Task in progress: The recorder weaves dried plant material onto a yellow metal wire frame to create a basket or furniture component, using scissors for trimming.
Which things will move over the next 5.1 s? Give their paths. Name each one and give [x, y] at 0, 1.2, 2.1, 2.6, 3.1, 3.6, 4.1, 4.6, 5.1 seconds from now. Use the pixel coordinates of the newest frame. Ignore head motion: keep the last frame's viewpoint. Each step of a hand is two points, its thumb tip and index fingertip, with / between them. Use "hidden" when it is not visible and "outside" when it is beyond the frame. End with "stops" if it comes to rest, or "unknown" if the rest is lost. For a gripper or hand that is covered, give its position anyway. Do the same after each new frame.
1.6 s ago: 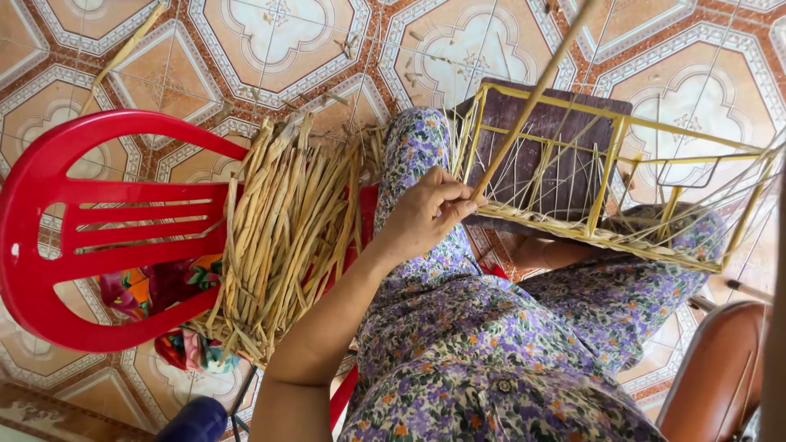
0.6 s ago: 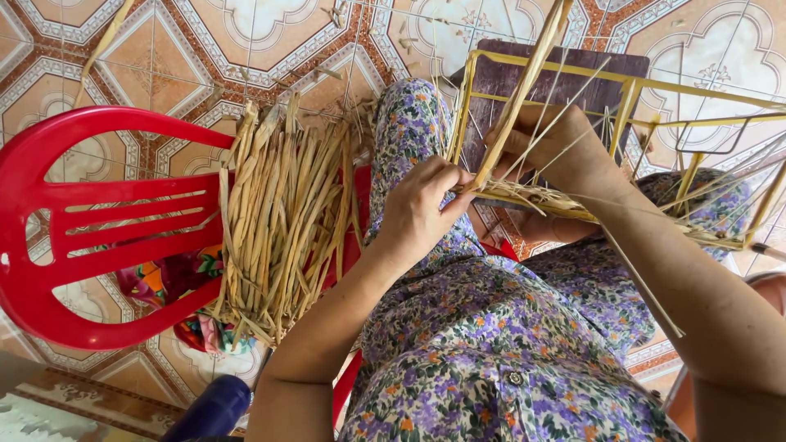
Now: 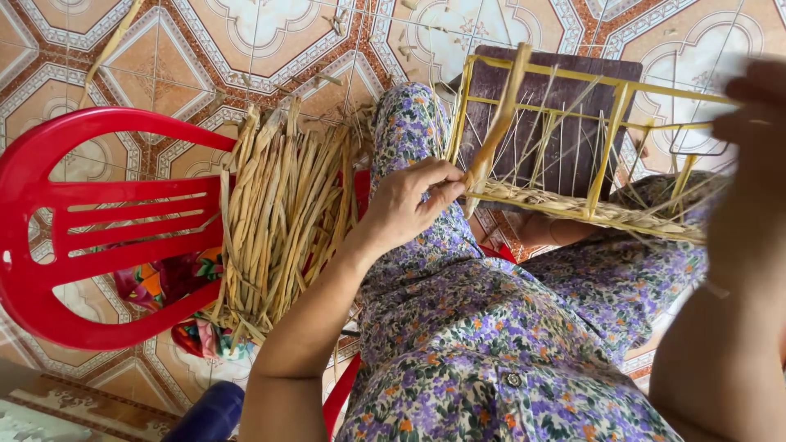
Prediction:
dried plant strand: [504, 117] [498, 264] [472, 310] [522, 53] [532, 85] [511, 100] [500, 98] [496, 106] [509, 129]
right hand: [631, 171]/[625, 158] [492, 283]/[474, 253] [503, 404]/[477, 371] unknown

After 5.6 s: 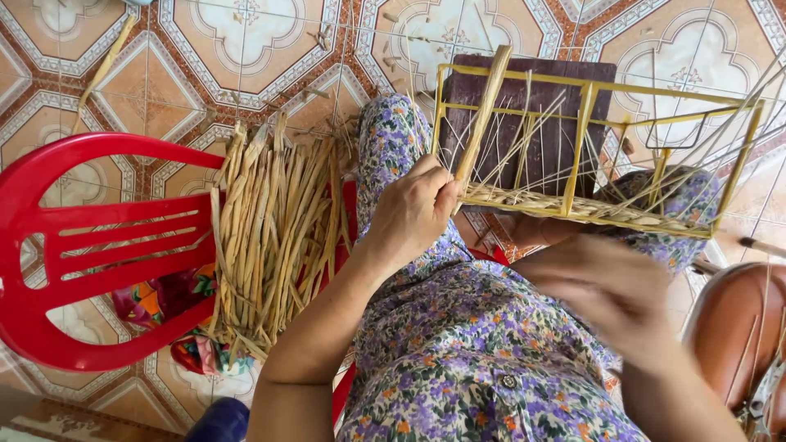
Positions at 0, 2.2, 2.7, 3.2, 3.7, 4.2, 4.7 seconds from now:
dried plant strand: [484, 117] [493, 78] [507, 122] [501, 127] [501, 127] [488, 126] [487, 127]
left hand: [457, 186]/[448, 195] [466, 190]/[458, 182] [467, 215]/[459, 192] [474, 204]/[457, 192] [473, 207]/[455, 186] [468, 209]/[453, 187] [465, 204]/[452, 206]

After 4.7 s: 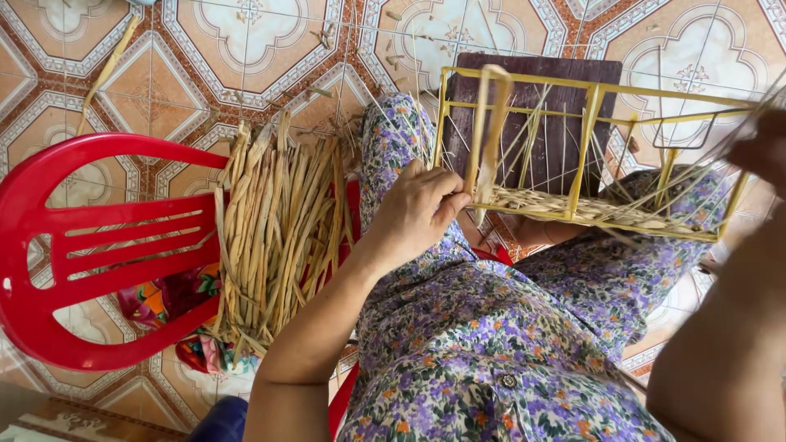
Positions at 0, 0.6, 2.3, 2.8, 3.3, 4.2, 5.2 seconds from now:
dried plant strand: [491, 125] [487, 136] [498, 89] [551, 116] [508, 149] stops
left hand: [469, 202]/[456, 204] [467, 187]/[460, 166] [478, 206]/[463, 196] [475, 209]/[468, 194] [479, 200]/[467, 191] [486, 196]/[470, 195] [482, 193]/[467, 193]
right hand: [650, 196]/[641, 164] [484, 229]/[479, 214] outside unknown

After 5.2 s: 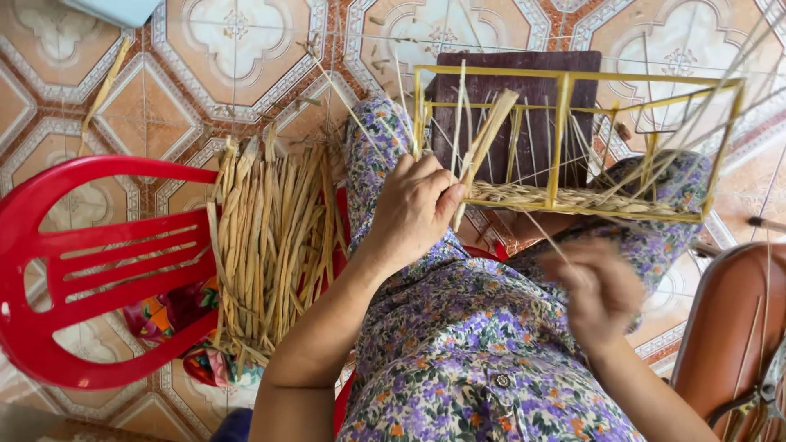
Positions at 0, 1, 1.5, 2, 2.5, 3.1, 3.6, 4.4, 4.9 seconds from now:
dried plant strand: [486, 141] [566, 277] [568, 293] [469, 90] [460, 230] [497, 132] [511, 138] [489, 148] [487, 160]
left hand: [464, 190]/[450, 191] [462, 183]/[445, 185] [466, 226]/[458, 196] [452, 180]/[448, 176] [460, 168]/[456, 162] [466, 185]/[471, 165] [477, 210]/[465, 198] [471, 208]/[459, 184] [465, 187]/[463, 169]
right hand: [566, 265]/[565, 252] [533, 266]/[518, 257] [508, 270]/[490, 262] [530, 145]/[517, 140] [496, 215]/[473, 226] [516, 99]/[508, 92] [520, 98]/[505, 116] [491, 131]/[484, 146] [575, 261]/[570, 255]

